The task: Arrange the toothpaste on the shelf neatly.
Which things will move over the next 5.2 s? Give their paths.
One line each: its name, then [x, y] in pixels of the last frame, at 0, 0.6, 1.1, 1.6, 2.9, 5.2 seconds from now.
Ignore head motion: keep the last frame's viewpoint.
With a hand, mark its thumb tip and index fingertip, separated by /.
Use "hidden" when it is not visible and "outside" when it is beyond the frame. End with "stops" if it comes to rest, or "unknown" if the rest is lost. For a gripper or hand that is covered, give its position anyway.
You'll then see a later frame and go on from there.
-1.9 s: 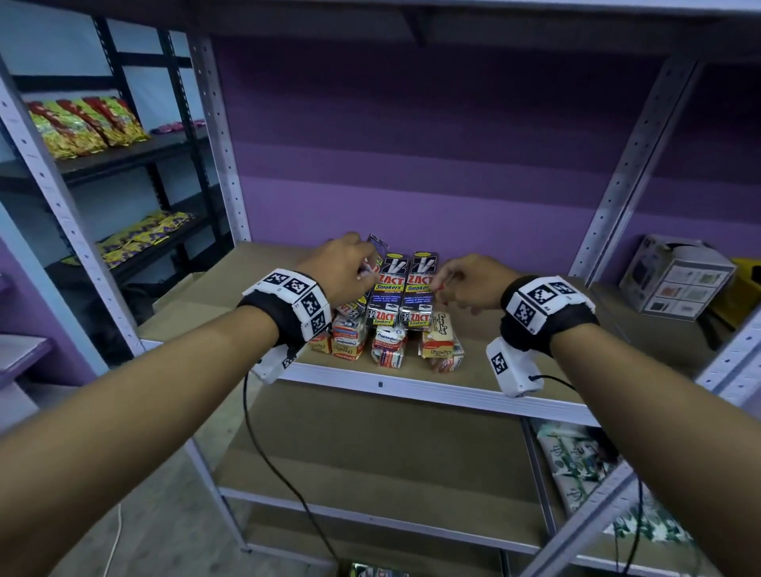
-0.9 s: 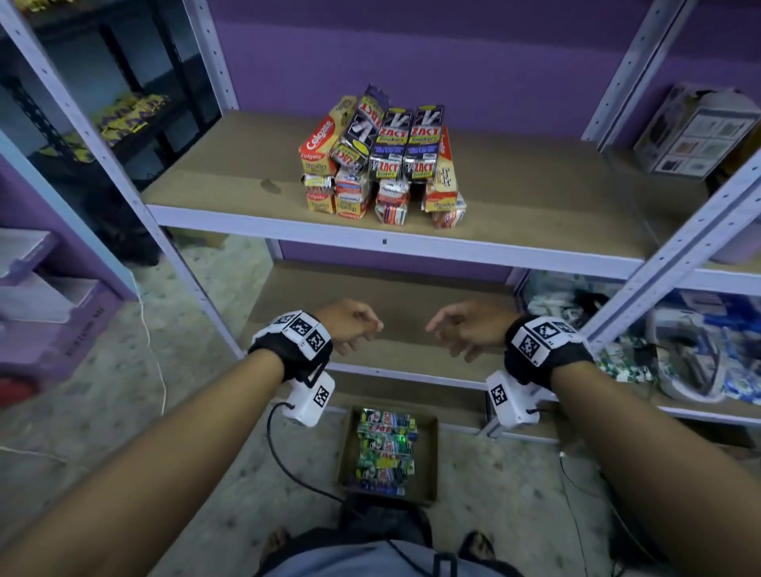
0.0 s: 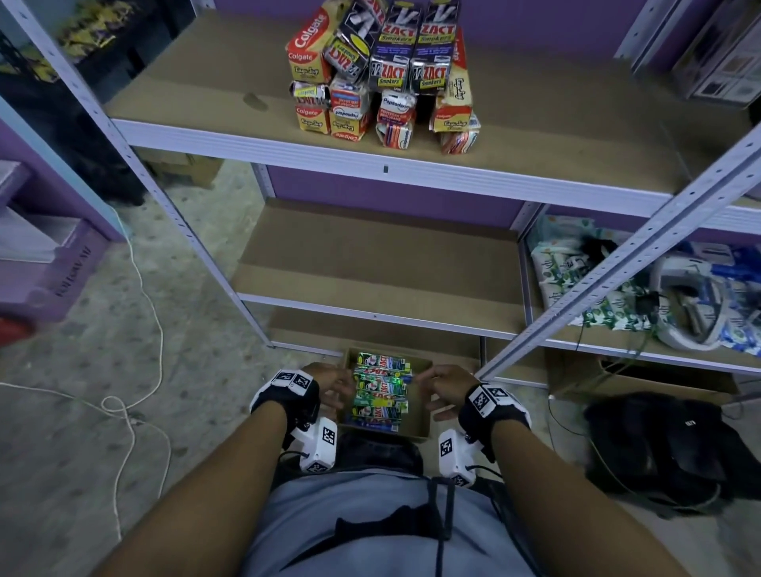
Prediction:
left hand: [349, 373]/[350, 380] [359, 377]/[359, 378] [367, 367]/[369, 372] [370, 374]/[370, 377] [373, 375]/[372, 372] unknown
right hand: [427, 388]/[416, 388] [406, 383]/[405, 385] [404, 375]/[404, 375] [399, 379]/[398, 379] [403, 380]/[399, 380] unknown

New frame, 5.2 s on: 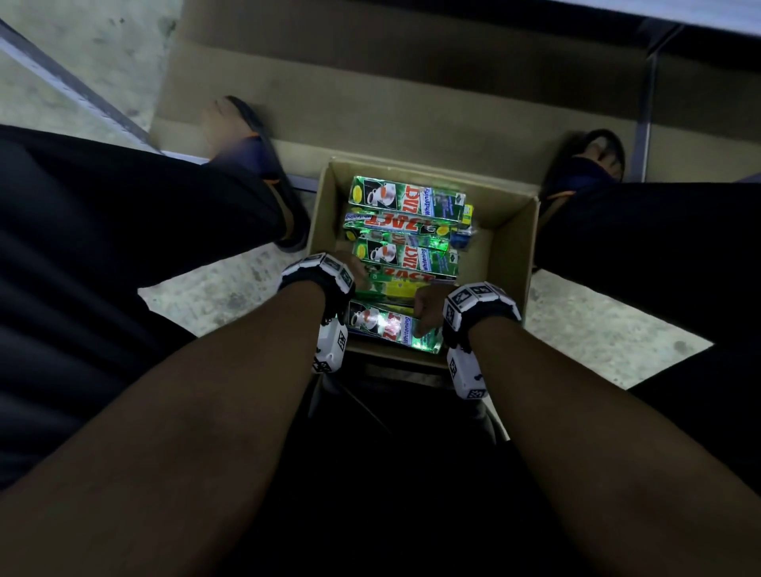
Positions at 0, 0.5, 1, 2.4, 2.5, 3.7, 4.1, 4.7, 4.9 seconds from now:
green and yellow Darlie toothpaste box: [390, 289] [390, 289] [392, 290] hidden hidden [372, 288] [375, 278] [380, 263] [381, 250]
green Zact whitening toothpaste box: hidden hidden [430, 292] [435, 281] [434, 283] hidden hidden [433, 269] [439, 262]

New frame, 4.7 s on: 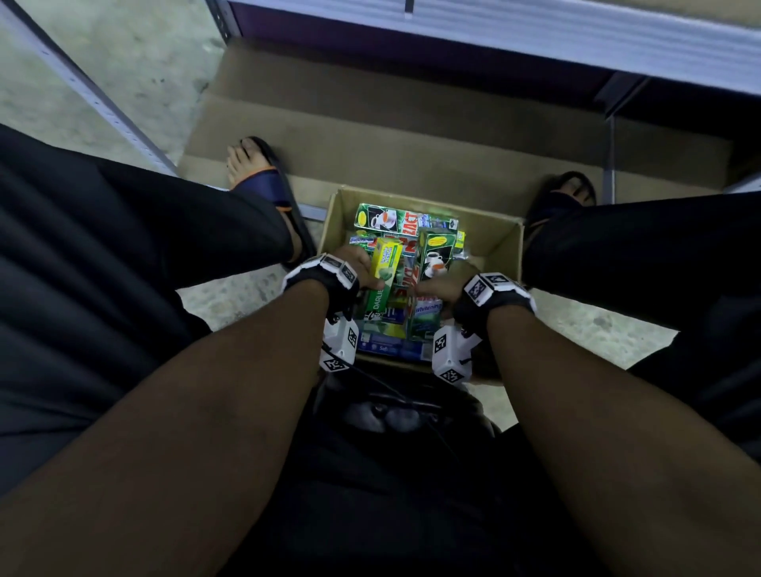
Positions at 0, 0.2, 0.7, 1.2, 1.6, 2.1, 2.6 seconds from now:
green and yellow Darlie toothpaste box: [382, 278] [383, 265] [393, 207] outside outside outside outside
green Zact whitening toothpaste box: [430, 283] [436, 271] [470, 226] [581, 28] outside outside outside
left hand: [386, 287]/[369, 278] [389, 273]/[371, 261] [399, 222]/[378, 201] outside outside outside outside
right hand: [409, 290]/[436, 282] [415, 275]/[441, 272] [440, 244]/[454, 231] [529, 59]/[549, 36] outside outside outside

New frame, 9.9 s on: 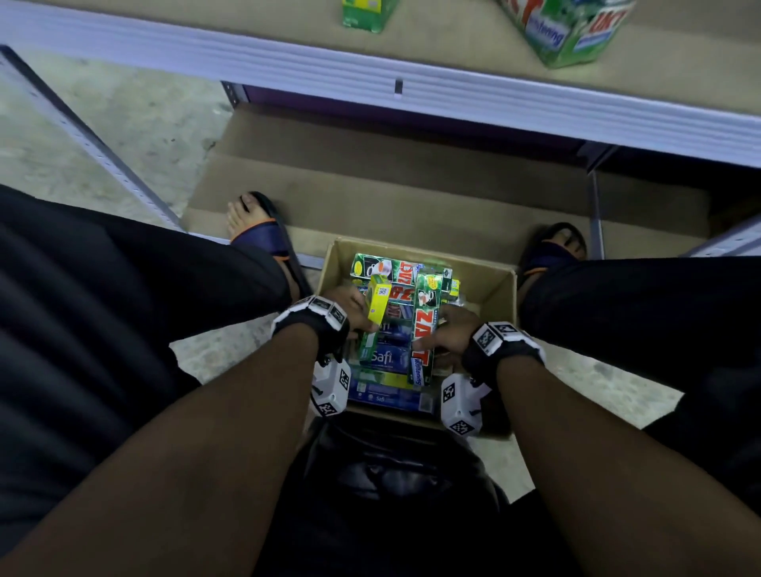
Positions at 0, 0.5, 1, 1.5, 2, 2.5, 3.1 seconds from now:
green and yellow Darlie toothpaste box: [375, 316] [369, 271] [359, 116] outside outside outside outside
green Zact whitening toothpaste box: [423, 330] [436, 287] [459, 170] outside [437, 25] [428, 6] outside
left hand: [380, 332]/[366, 320] [376, 285]/[360, 265] [374, 138]/[334, 106] outside outside outside outside
right hand: [407, 349]/[421, 328] [424, 318]/[428, 284] [438, 210]/[456, 183] outside outside outside outside

